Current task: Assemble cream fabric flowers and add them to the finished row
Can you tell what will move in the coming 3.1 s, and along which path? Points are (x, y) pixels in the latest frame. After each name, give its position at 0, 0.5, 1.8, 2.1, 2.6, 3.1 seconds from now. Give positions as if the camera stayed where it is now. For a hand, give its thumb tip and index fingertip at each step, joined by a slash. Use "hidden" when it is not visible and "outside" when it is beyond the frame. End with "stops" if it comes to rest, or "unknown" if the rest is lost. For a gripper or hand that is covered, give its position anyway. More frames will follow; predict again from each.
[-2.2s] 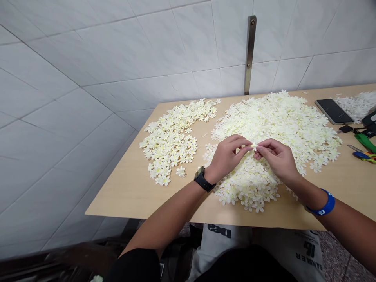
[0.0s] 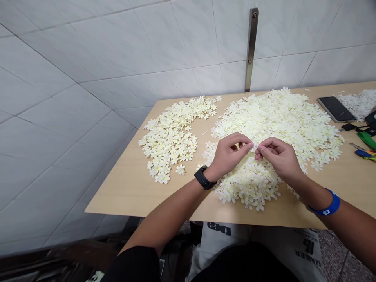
cream fabric flower: (254, 147) (253, 145) (242, 135) (252, 142) (254, 146) (250, 143)
thin white flower stem: (257, 147) (258, 146) (260, 139) (261, 139) (258, 145) (256, 145)
left hand: (257, 144)/(253, 149) (253, 140)/(248, 146) (240, 131)/(236, 134) (250, 141)/(250, 143) (255, 145)/(253, 149) (249, 139)/(246, 144)
right hand: (256, 147)/(259, 151) (256, 146)/(261, 151) (264, 138)/(267, 144) (264, 138)/(267, 143) (258, 145)/(259, 150) (258, 144)/(260, 151)

